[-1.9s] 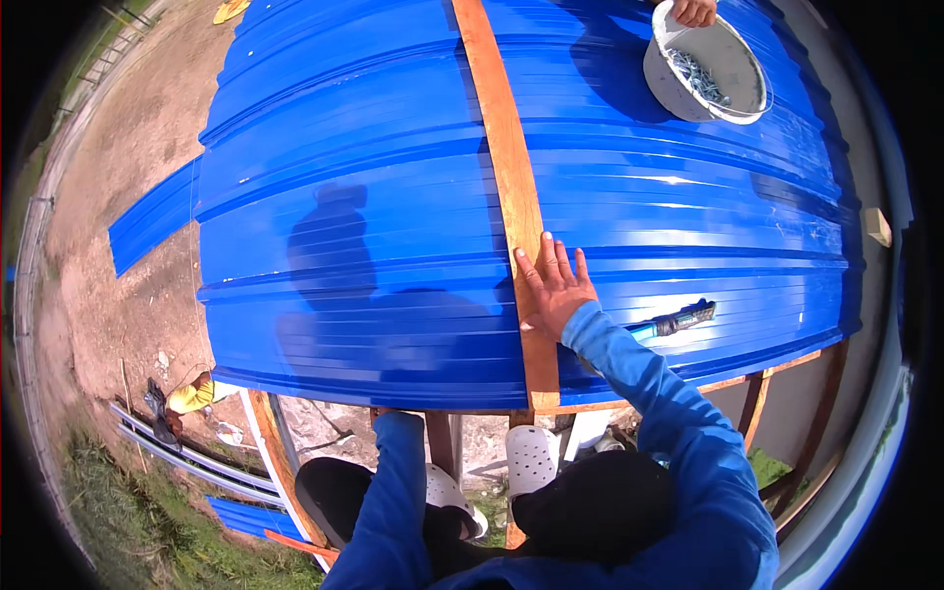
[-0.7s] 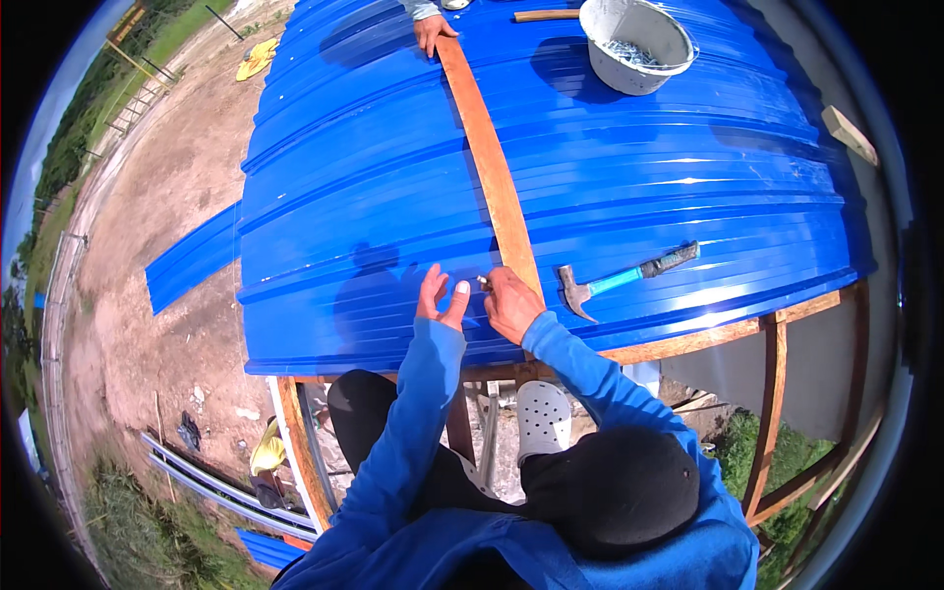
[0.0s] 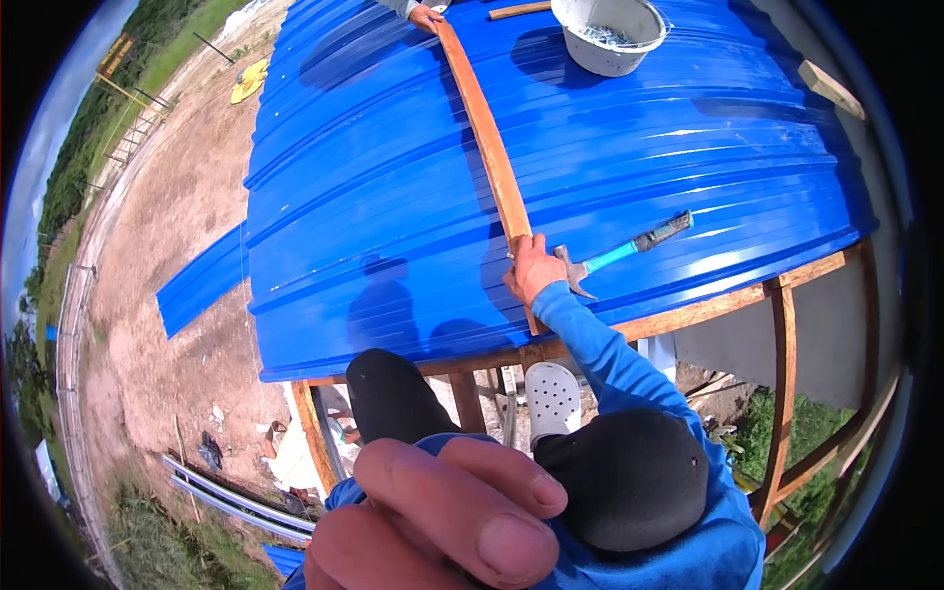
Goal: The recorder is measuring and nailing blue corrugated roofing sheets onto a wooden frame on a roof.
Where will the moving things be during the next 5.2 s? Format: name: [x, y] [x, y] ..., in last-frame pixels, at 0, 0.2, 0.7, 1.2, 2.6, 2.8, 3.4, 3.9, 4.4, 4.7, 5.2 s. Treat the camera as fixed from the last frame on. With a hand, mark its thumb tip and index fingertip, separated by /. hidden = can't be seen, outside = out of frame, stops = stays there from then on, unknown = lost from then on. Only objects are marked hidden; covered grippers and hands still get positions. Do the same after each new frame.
long wooden plank: [494, 156] [502, 148] [471, 177] [481, 200] [480, 191] [475, 205] [480, 220] [478, 229] [477, 241] [467, 231] [457, 210]
yellow pencil: hidden hidden hidden hidden [546, 289] [541, 301] [546, 294] [551, 319] [540, 294] [533, 280] [521, 256]
left hand: outside outside [512, 354]/[520, 321] [512, 288]/[488, 249] [521, 306]/[490, 265] [514, 305]/[483, 266] [516, 302]/[488, 261] [516, 302]/[487, 263] [515, 301]/[485, 261] [515, 304]/[485, 263] [516, 309]/[486, 267]
right hand: [509, 275]/[530, 247] [519, 258]/[536, 237] [505, 281]/[517, 267] [518, 290]/[523, 281] [546, 307]/[548, 293] [546, 315]/[549, 309] [551, 305]/[557, 295] [548, 323]/[561, 315] [550, 353]/[555, 347] [542, 330]/[548, 323] [520, 242]/[526, 241]

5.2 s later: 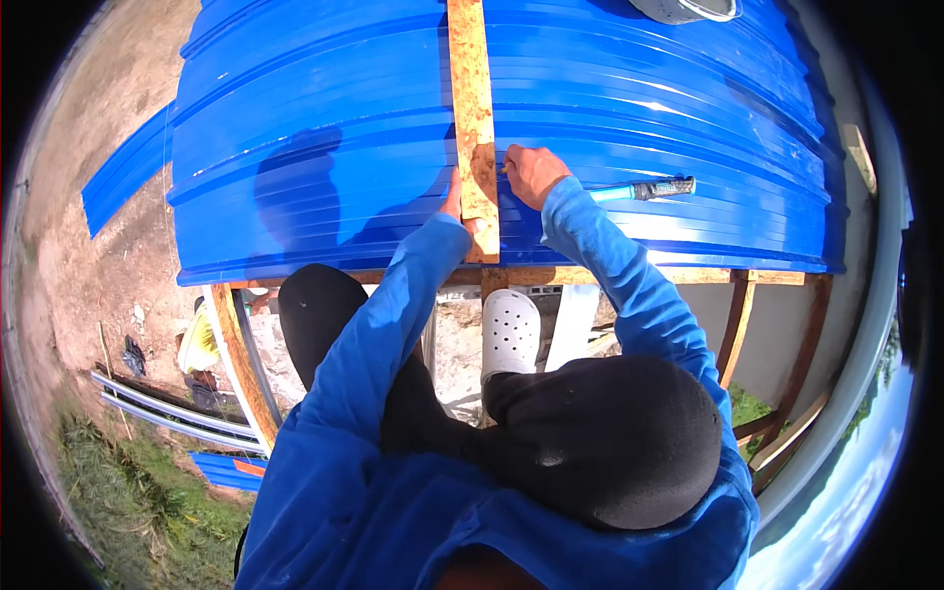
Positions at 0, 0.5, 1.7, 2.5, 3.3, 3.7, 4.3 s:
long wooden plank: [472, 100] [482, 91] [476, 71] [444, 52] [317, 106] stops
yellow pencil: [504, 167] [500, 3] outside [464, 109] [374, 209] [339, 229] [412, 157]
left hand: [481, 223]/[455, 169] [487, 233]/[466, 177] [485, 245]/[453, 198] [432, 210]/[398, 183] [299, 248]/[261, 231] [238, 291]/[211, 284] [264, 361]/[248, 348]
right hand: [508, 152]/[513, 152] [502, 0]/[508, 3] outside [483, 121]/[474, 106] [390, 208]/[384, 203] [389, 212]/[383, 208] [408, 170]/[407, 121]

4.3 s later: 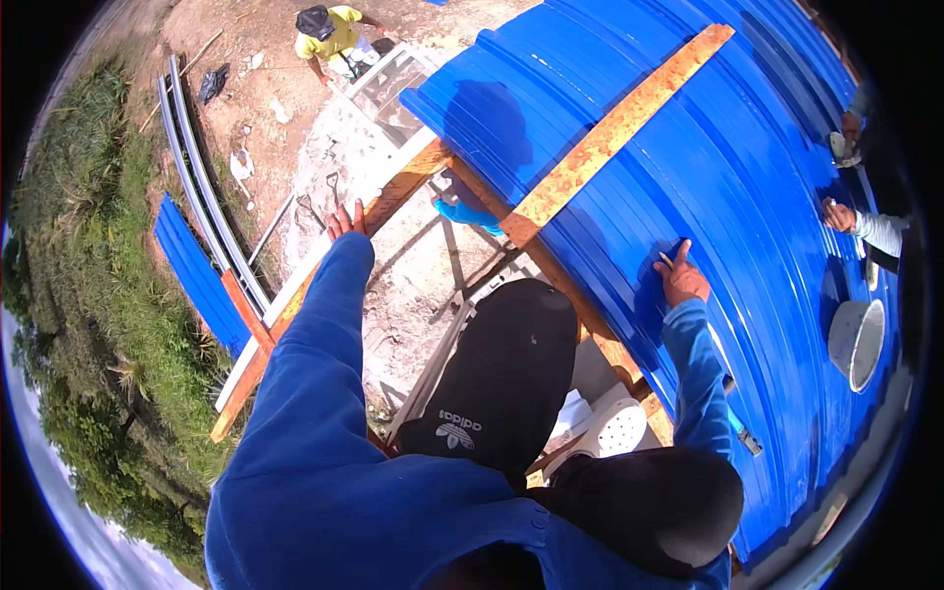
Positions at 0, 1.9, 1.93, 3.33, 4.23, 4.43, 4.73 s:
long wooden plank: [619, 128] [619, 128] [619, 128] [619, 128] [619, 128] [619, 128] [645, 123]
yellow pencil: [667, 261] [644, 203] [641, 202] [637, 208] [656, 225] [659, 212] [641, 154]
left hand: [357, 227]/[357, 202] [548, 123]/[547, 105] [563, 132]/[564, 112] [481, 189]/[487, 191] [501, 191]/[502, 185] [490, 194]/[490, 192] [503, 196]/[496, 192]
right hand: [656, 265]/[690, 239] [648, 207]/[661, 207] [643, 206]/[656, 206] [651, 214]/[651, 217] [667, 229]/[681, 225] [662, 214]/[676, 213] [623, 142]/[650, 159]

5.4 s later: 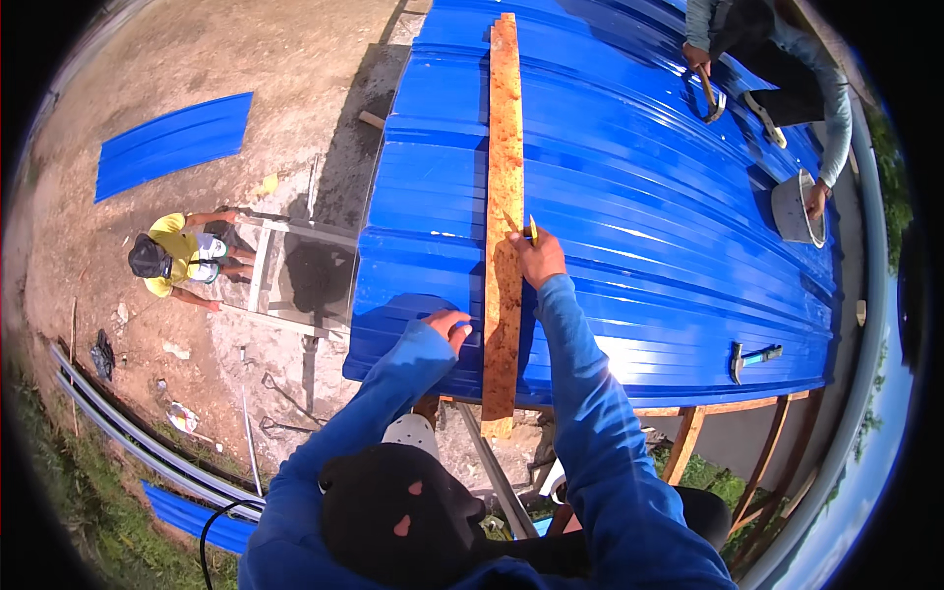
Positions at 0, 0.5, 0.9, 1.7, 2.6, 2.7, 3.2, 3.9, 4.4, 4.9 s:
long wooden plank: [504, 209] [446, 203] [435, 231] [426, 251] [435, 199] [437, 197] [433, 212] [432, 227] stops
yellow pencil: [533, 230] [472, 219] [469, 227] [456, 212] [461, 223] [463, 221] [461, 216] [462, 207] [479, 216] [447, 395]
left hand: [474, 344]/[471, 327] [461, 293]/[421, 240] [457, 282]/[417, 222] [440, 264]/[424, 236] unknown
right hand: [512, 234]/[523, 237] [453, 222]/[466, 225] [457, 227]/[469, 229] [440, 223]/[443, 217] [448, 228]/[452, 220] [450, 228]/[454, 220] [447, 225]/[453, 220] [447, 220]/[455, 215] [461, 240]/[476, 229] [457, 406]/[464, 395]

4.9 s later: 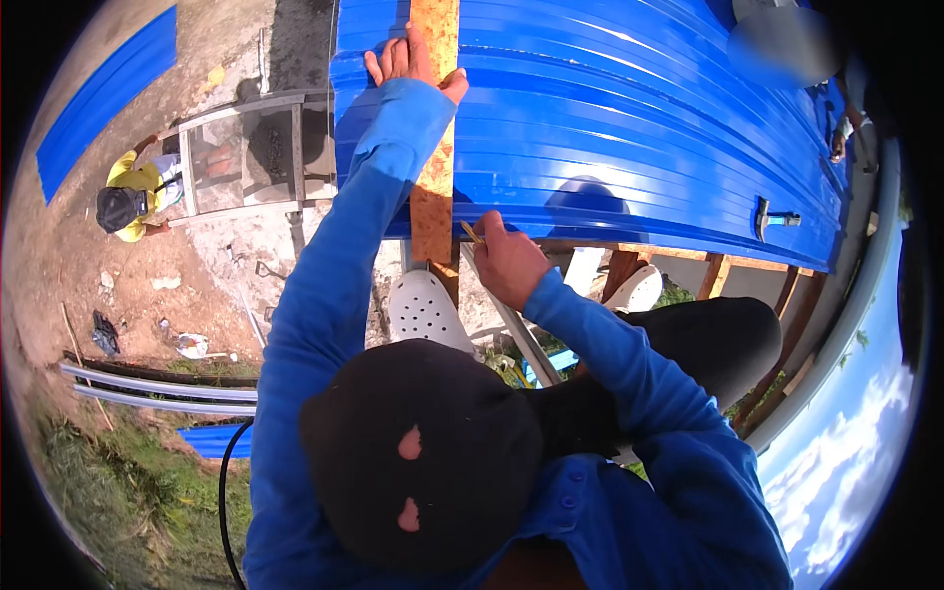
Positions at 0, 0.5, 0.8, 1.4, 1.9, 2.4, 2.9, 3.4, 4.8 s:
long wooden plank: [435, 44] [433, 43] [435, 31] [427, 28] [434, 36] [427, 26] [416, 31] [592, 40] [665, 29]
yellow pencil: [470, 233] [475, 119] [478, 49] [487, 15] outside outside [470, 51] [665, 118] [548, 23]
left hand: [462, 72]/[409, 24] [458, 71]/[406, 25] [460, 74]/[409, 29] [438, 72]/[402, 35] [444, 77]/[408, 36] [439, 79]/[405, 40] [450, 96]/[397, 35] [424, 162]/[456, 91] [354, 165]/[350, 143]
right hand: [483, 245]/[491, 231] [475, 276]/[475, 263] [480, 58]/[488, 54] [489, 17]/[490, 16] outside outside [480, 71]/[483, 62] [658, 111]/[663, 112] [556, 38]/[556, 31]

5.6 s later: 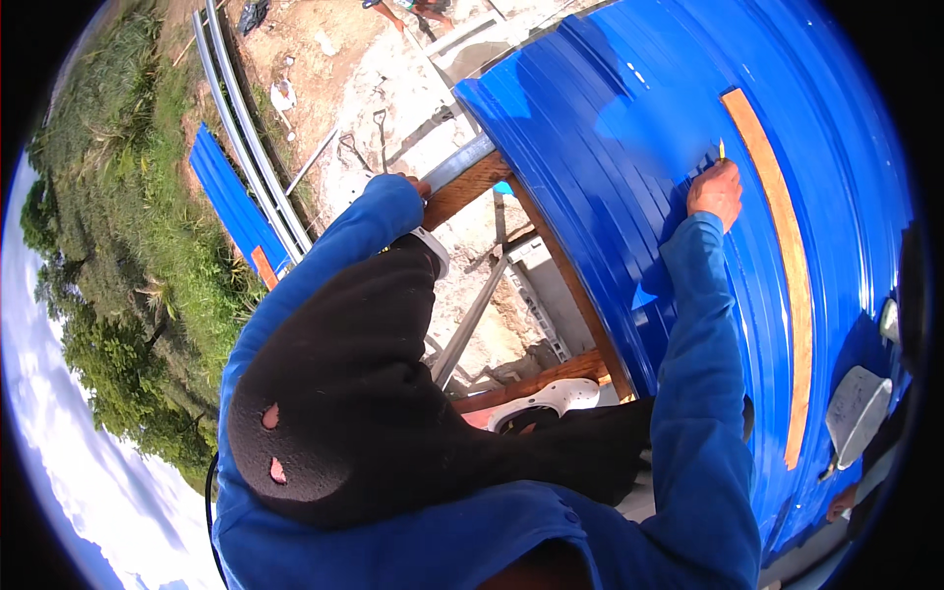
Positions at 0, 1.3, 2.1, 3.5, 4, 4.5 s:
claw hammer with blue handle: [718, 483] [718, 483] [718, 483] [718, 483] [714, 458] [785, 153]
roofing nail: hidden hidden hidden [647, 99] [665, 33] [718, 41]
left hand: [415, 210]/[424, 199] [419, 207]/[421, 199] [432, 164]/[433, 156] [641, 99]/[648, 95] [655, 31]/[664, 36] [707, 35]/[715, 36]
right hand: [716, 165]/[721, 167] [713, 165]/[718, 163] [702, 159]/[706, 156] [686, 526]/[706, 523] [704, 454]/[717, 451] [765, 176]/[756, 183]

